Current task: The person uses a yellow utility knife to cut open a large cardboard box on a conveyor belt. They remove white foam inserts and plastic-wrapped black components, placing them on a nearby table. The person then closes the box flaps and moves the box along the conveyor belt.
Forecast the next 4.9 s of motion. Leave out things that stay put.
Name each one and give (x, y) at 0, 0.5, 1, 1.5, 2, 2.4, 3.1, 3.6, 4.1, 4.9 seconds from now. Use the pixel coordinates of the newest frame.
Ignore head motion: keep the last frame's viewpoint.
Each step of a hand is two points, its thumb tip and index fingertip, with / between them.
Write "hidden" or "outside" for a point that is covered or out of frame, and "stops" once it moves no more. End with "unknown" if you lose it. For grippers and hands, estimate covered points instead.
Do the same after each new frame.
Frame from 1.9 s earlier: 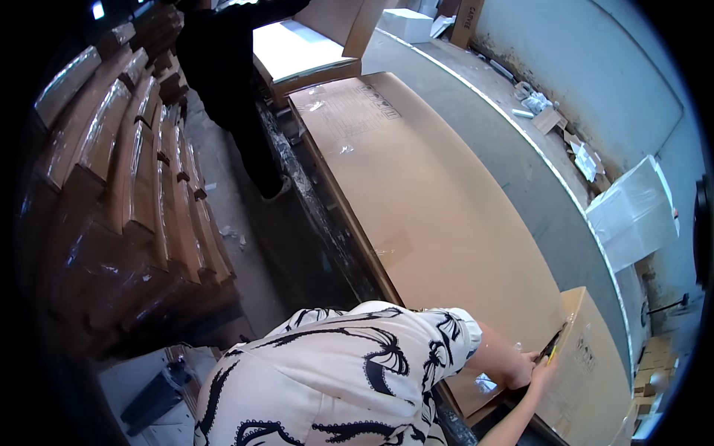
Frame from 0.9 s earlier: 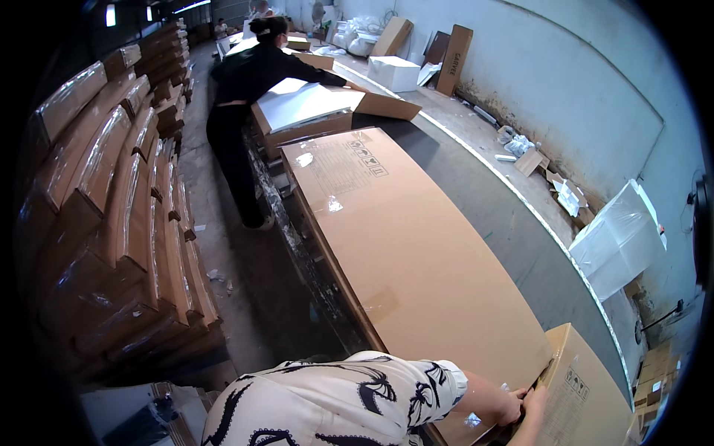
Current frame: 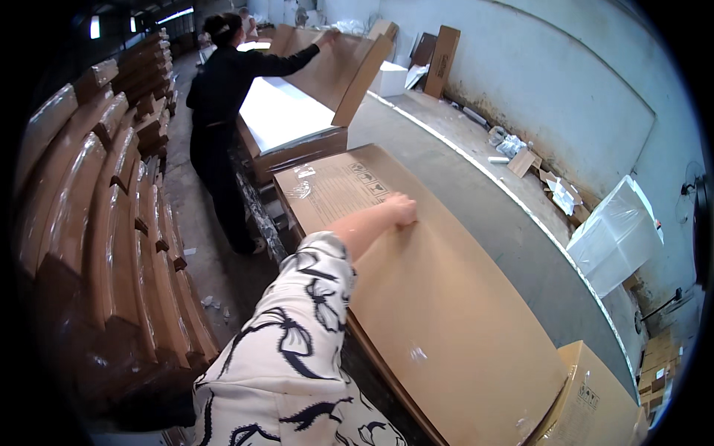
yellow utility knife: (522, 443) outside outside (538, 414) hidden hidden hidden (545, 426) outside (357, 158)
large cardboard box: (424, 284) (416, 286) (400, 358) (387, 325) (394, 294) (394, 294) (394, 294) (377, 347) (398, 323) (403, 300)
left hand: (416, 219)/(409, 212) (456, 218)/(440, 216) (428, 219)/(408, 215) (408, 317)/(424, 289) (161, 75)/(153, 37) (221, 118)/(219, 75) (263, 149)/(249, 136) (251, 173)/(252, 171) (272, 188)/(262, 176) (261, 196)/(261, 206)
right hand: outside outside outside (523, 424)/(534, 415) (531, 419)/(537, 410) (528, 416)/(536, 408) (534, 415)/(544, 410) (541, 429)/(551, 423) outside (359, 152)/(363, 156)

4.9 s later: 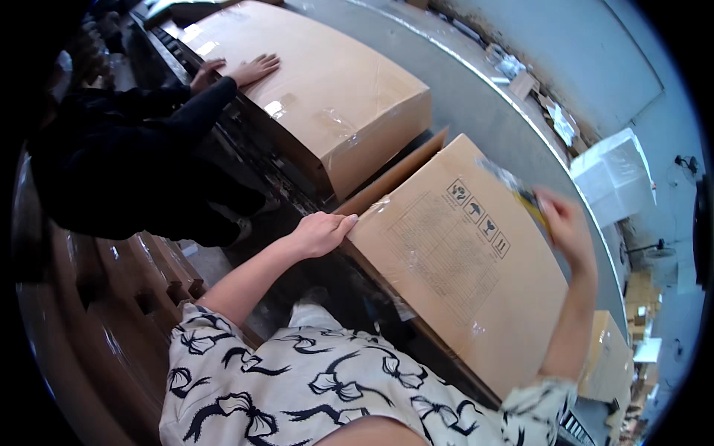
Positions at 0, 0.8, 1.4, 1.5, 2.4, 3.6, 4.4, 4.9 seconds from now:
yellow utility knife: (531, 203) (497, 167) (520, 445) (516, 444) outside outside (567, 387) (572, 403)
large cardboard box: (469, 268) (491, 286) (474, 290) (468, 295) (493, 310) (530, 333) (482, 295) (482, 295)
large white foam sheet: hidden hidden hidden hidden hidden (542, 359) (485, 309) (517, 322)
left hand: (355, 223)/(347, 230) (359, 252)/(368, 218) (369, 186)/(369, 172) (357, 190)/(355, 174) (456, 279)/(440, 299) (598, 252)/(605, 224) (442, 299)/(459, 264) (440, 287)/(456, 260)
right hand: (543, 203)/(534, 196) (510, 165)/(507, 163) (526, 427)/(522, 427) (525, 427)/(520, 426) outside outside (562, 390)/(565, 393) (570, 398)/(566, 398)

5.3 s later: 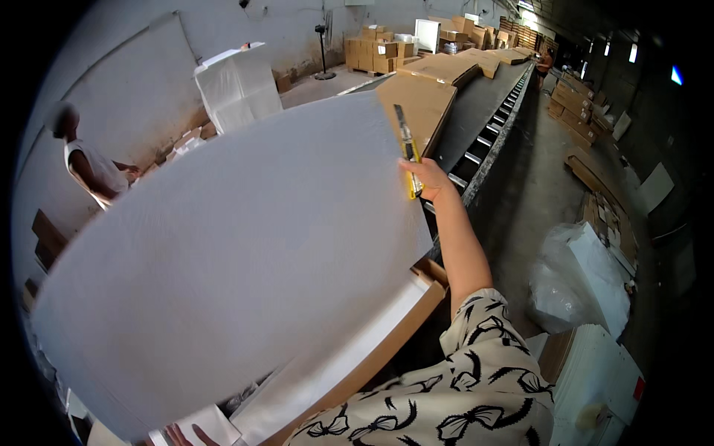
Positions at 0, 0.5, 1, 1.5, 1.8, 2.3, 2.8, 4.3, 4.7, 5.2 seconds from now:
yellow utility knife: (409, 156) (475, 170) (458, 176) (390, 236) (357, 284) (239, 348) hidden (367, 166) stops
large white foam sheet: (234, 262) (412, 98) (388, 135) (381, 130) stops
white paper booklet: hidden (207, 372) (207, 372) (155, 432) (150, 436) (188, 352) (326, 312) (361, 168) stops
plastic-wrapped black bar: hidden (253, 332) (253, 332) (253, 332) (253, 332) (253, 332) (253, 332) (253, 332) (242, 348) (246, 358)
left hand: (196, 427)/(175, 427) (276, 403)/(243, 387) (290, 418)/(257, 405) (224, 415)/(214, 408) (196, 421)/(189, 410) (271, 383)/(259, 364) (298, 396)/(280, 376) (225, 404)/(209, 393) (226, 399)/(211, 391) (214, 417)/(195, 407)
right hand: (399, 162)/(397, 164) (470, 161)/(472, 170) (456, 167)/(465, 175) (398, 237)/(400, 236) (375, 273)/(374, 260) (267, 321)/(271, 308) (365, 295)/(358, 272) (300, 295)/(287, 291) (295, 332)/(278, 317) (297, 335)/(276, 320)

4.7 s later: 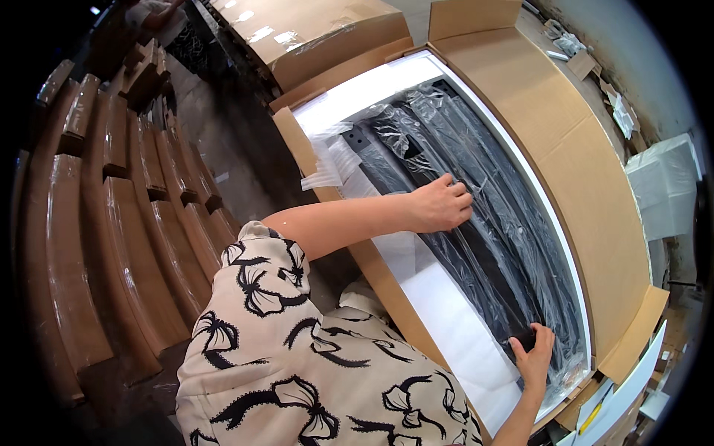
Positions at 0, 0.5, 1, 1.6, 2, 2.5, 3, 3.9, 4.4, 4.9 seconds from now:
plastic-wrapped black bar: (485, 229) (476, 234) (476, 210) (477, 210) (474, 214) (474, 222) (482, 222) (470, 222) stops
plastic-wrapped black bar: (504, 212) (504, 212) (504, 212) (504, 212) (504, 212) (504, 212) (504, 212) (483, 202) (490, 220) (506, 244)
left hand: (447, 227)/(461, 210) (424, 206)/(436, 178) (427, 189)/(440, 163) (435, 154)/(439, 140) (431, 156)/(435, 143) (430, 159)/(437, 148) (449, 170)/(458, 147) (417, 109)/(413, 96) (418, 144)/(429, 123) (440, 168)/(468, 150)
right hand: (514, 342)/(533, 328) (512, 345)/(532, 328) (518, 279)/(532, 266) (521, 277)/(534, 275) (518, 287)/(531, 283) (517, 298)/(524, 290) (527, 297)/(540, 288) (538, 293)/(540, 299) (530, 288)/(546, 287) (542, 277)/(552, 287)

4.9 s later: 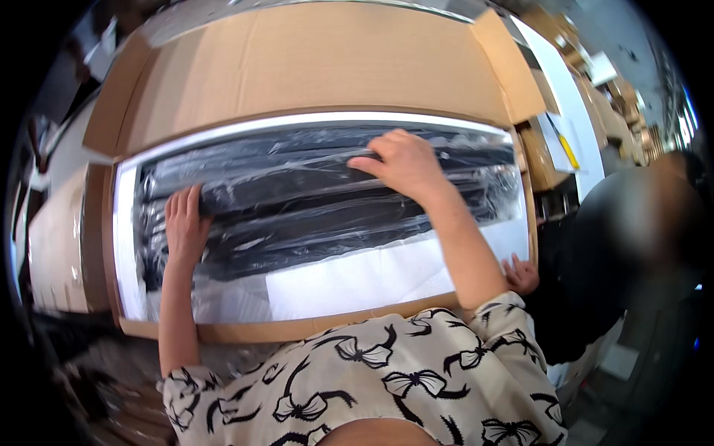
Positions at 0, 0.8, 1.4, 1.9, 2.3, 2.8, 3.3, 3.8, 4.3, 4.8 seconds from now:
plastic-wrapped black bar: (307, 182) (284, 175) (249, 178) stops
black metal bar with end bracket: (307, 248) (307, 248) (279, 228) (272, 230) (264, 226) (275, 231) (275, 194) (264, 112) (182, 148) (309, 214)
left hand: (207, 213)/(198, 181) (226, 206)/(214, 182) (165, 285)/(161, 274) (175, 283)/(168, 257) (175, 279)/(166, 257) (170, 281)/(166, 256) (108, 245)/(114, 228) (154, 282)/(146, 233) (158, 293)/(134, 232) (160, 264)/(155, 252)
right hand: (353, 166)/(376, 155) (386, 180)/(382, 156) (335, 226)/(324, 214) (328, 254)/(309, 232) (319, 247)/(304, 234) (333, 254)/(315, 228) (338, 241)/(319, 216) (361, 208)/(344, 186) (377, 197)/(363, 178) (350, 248)/(344, 223)

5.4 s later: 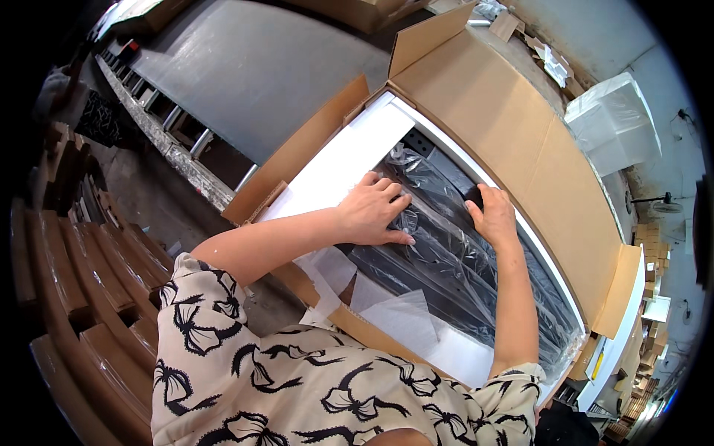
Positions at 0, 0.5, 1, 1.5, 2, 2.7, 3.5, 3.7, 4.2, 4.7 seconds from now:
left hand: (410, 238)/(405, 197) (406, 145)/(427, 138) (429, 187)/(444, 171) (489, 275)/(508, 250) (490, 267)/(512, 246) (493, 301)/(514, 271) (478, 306)/(508, 287) stops
right hand: (471, 202)/(480, 188) (465, 219)/(471, 202) (466, 443)/(472, 445) outside outside outside (579, 438)/(588, 440) outside (576, 441)/(585, 442) outside

